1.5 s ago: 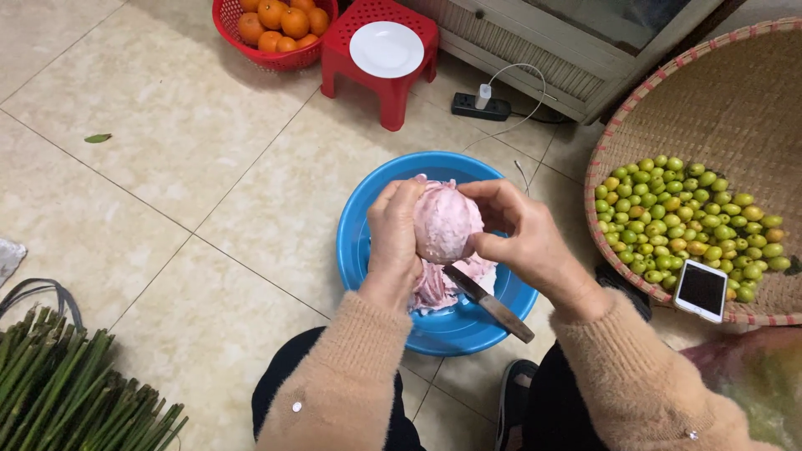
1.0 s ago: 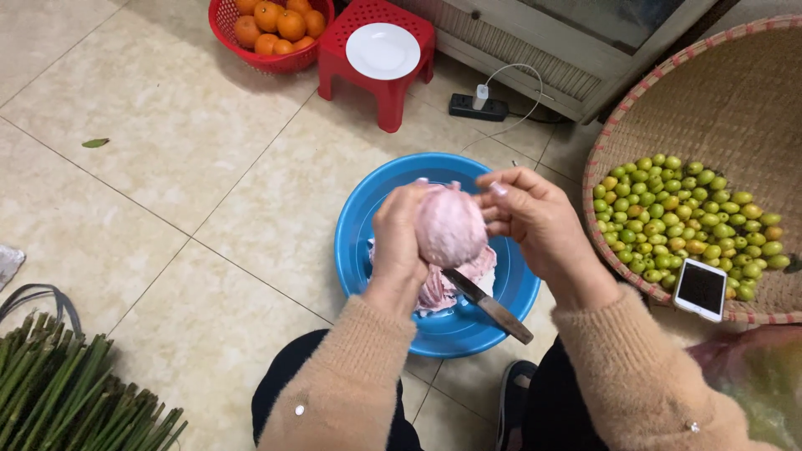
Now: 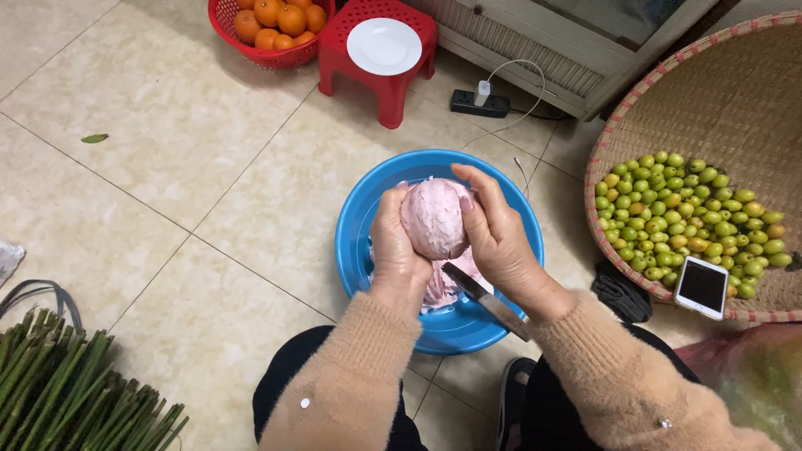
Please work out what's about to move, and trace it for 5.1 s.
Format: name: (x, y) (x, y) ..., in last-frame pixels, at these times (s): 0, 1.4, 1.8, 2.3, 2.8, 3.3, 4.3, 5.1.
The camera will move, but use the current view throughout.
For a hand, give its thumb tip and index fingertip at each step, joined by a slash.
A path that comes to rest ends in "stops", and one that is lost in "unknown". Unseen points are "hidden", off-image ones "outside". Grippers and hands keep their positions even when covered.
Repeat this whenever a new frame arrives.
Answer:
peeled pink pomelo half: (436, 218) (459, 228) (407, 208) (427, 186) (453, 205) (447, 203) (429, 207) (452, 216)
pink pomelo segment: hidden hidden (447, 253) (463, 263) stops
left hand: (409, 184)/(410, 181) (441, 193)/(445, 195) (377, 173)/(397, 182) (391, 168)/(405, 166) (434, 170)/(434, 165) (439, 179)/(431, 167) (399, 176)/(406, 179) (451, 184)/(442, 172)
right hand: (465, 202)/(453, 167) (464, 184)/(456, 200) (442, 232)/(445, 236) (486, 220)/(492, 196) (475, 191)/(469, 169) (472, 208)/(466, 171) (446, 250)/(449, 171) (474, 228)/(467, 181)

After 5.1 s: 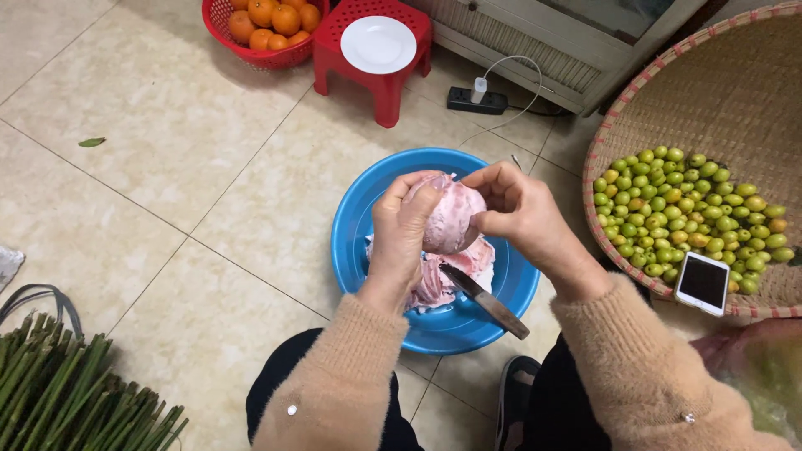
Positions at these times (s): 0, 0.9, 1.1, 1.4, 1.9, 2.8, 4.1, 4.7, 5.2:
peeled pink pomelo half: (449, 214) (446, 208) (444, 213) (446, 216) (448, 216) (451, 213) (427, 204) (431, 194) (418, 195)
left hand: (447, 182)/(439, 169) (417, 175)/(424, 181) (424, 177)/(426, 184) (428, 177)/(427, 185) (417, 178)/(423, 189) (422, 175)/(433, 172) (402, 170)/(408, 171) (419, 164)/(413, 162) (405, 167)/(395, 162)
right hand: (471, 226)/(464, 179) (449, 191)/(456, 158) (460, 186)/(453, 165) (465, 181)/(450, 169) (475, 177)/(457, 167) (463, 183)/(460, 179) (494, 164)/(475, 177) (446, 197)/(440, 164) (424, 204)/(416, 165)

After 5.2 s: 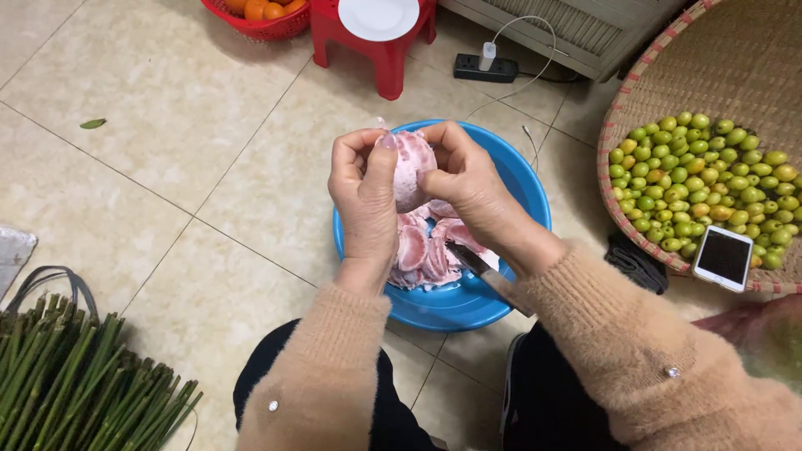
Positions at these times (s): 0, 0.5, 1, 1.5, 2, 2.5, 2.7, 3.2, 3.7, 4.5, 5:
peeled pink pomelo half: (410, 169) (379, 169) (371, 176) (403, 163) (426, 180) (435, 184) (410, 169) (403, 169) (413, 180) (424, 178) (429, 171)
left hand: (394, 138)/(384, 133) (345, 132)/(345, 132) (331, 144)/(346, 140) (358, 136)/(382, 129) (415, 138)/(414, 140) (427, 150)/(425, 142) (372, 139)/(390, 131) (365, 130)/(389, 145) (407, 133)/(406, 149) (395, 137)/(404, 157) (410, 134)/(408, 137)
right hand: (417, 178)/(408, 136) (405, 202)/(384, 127) (402, 216)/(375, 134) (421, 185)/(401, 115) (445, 176)/(426, 132) (445, 159)/(435, 145) (416, 151)/(409, 113) (459, 110)/(425, 101) (409, 146)/(405, 121) (436, 134)/(429, 110) (419, 151)/(431, 118)

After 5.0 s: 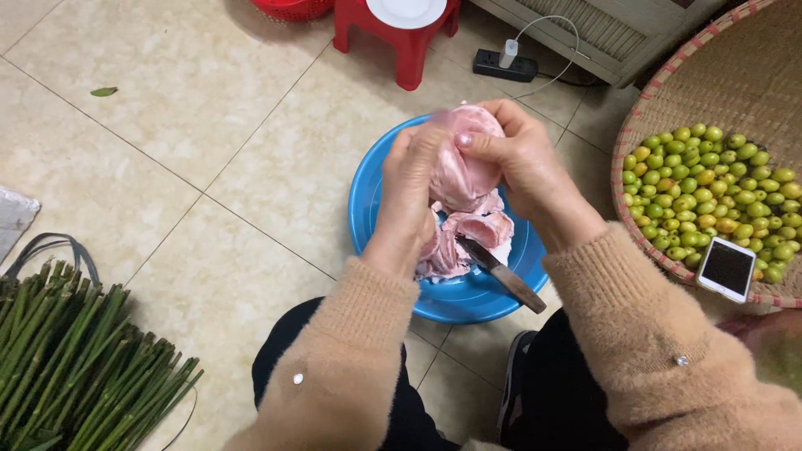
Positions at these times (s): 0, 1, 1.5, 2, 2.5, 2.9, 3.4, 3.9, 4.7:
peeled pink pomelo half: (460, 160) (442, 151) (443, 157) (462, 158) (456, 159) (447, 161) (432, 170) (463, 170) (448, 171)
pink pomelo segment: (481, 150) (464, 235) (456, 238) stops
left hand: (447, 121)/(441, 125) (406, 127)/(418, 114) (414, 114)/(427, 107) (446, 127)/(449, 113) (444, 130)/(448, 111) (421, 119)/(433, 107) (392, 133)/(422, 132) (452, 135)/(452, 148) (412, 128)/(436, 141)
right hand: (453, 139)/(465, 108) (474, 224)/(474, 214) (483, 139)/(470, 126) (466, 161)/(463, 132) (456, 180)/(450, 135) (449, 200)/(445, 140) (449, 213)/(434, 137) (464, 189)/(456, 137) (466, 161)/(463, 124)

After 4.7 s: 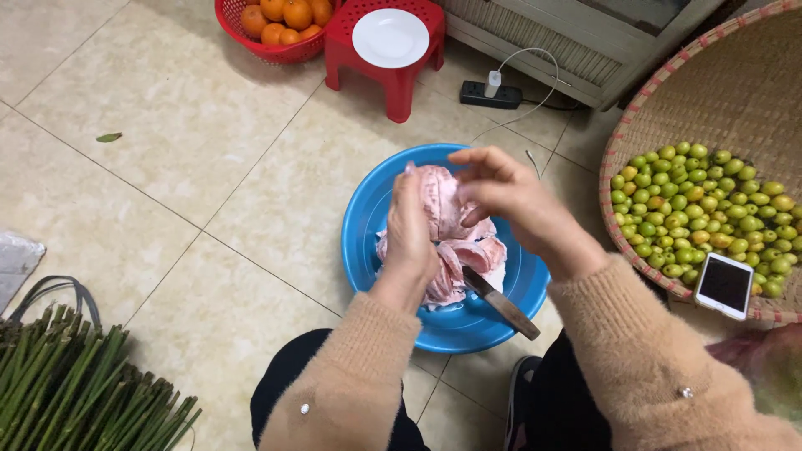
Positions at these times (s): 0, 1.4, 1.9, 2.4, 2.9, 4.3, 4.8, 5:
peeled pink pomelo half: (439, 200) (440, 202) (451, 212) (451, 206) (415, 193) (396, 232) (385, 242) (385, 242)
peeled pink pomelo half: (475, 227) (475, 227) (475, 227) (475, 227) (475, 227) (448, 206) (456, 167) (466, 161)
pink pomelo segment: hidden hidden hidden (473, 192) (516, 174) hidden (468, 259) (468, 259)
left hand: (402, 163)/(426, 172) (432, 214)/(430, 176) (415, 214)/(428, 182) (449, 210)/(438, 185) (429, 195)/(412, 170) (405, 245)/(392, 235) (404, 193)/(398, 197) (422, 153)/(460, 165)
right hand: (454, 192)/(451, 156) (453, 218)/(429, 179) (495, 200)/(457, 157) (458, 185)/(461, 163) (517, 151)/(527, 144) (456, 211)/(479, 208) (481, 188)/(472, 157) (503, 184)/(473, 128)

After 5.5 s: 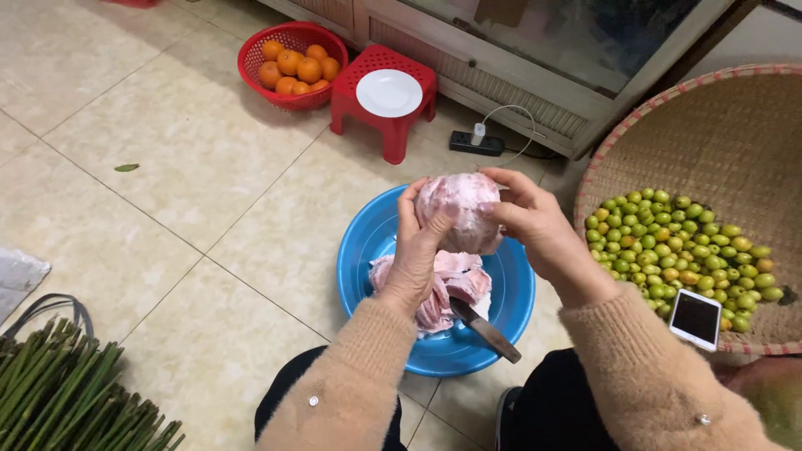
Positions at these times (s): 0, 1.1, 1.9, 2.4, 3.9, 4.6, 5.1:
peeled pink pomelo half: (459, 212) (433, 210) (445, 220) (471, 225) (457, 227) (461, 221) (455, 219)
left hand: (457, 205)/(426, 178) (439, 189)/(404, 182) (467, 204)/(420, 179) (479, 231)/(441, 180) (454, 200)/(447, 200) (455, 203)/(444, 199) (467, 203)/(444, 198)
right hand: (481, 209)/(480, 169) (459, 241)/(472, 165) (479, 232)/(469, 173) (489, 225)/(482, 203) (452, 212)/(455, 184) (487, 177)/(472, 172) (468, 200)/(474, 180)

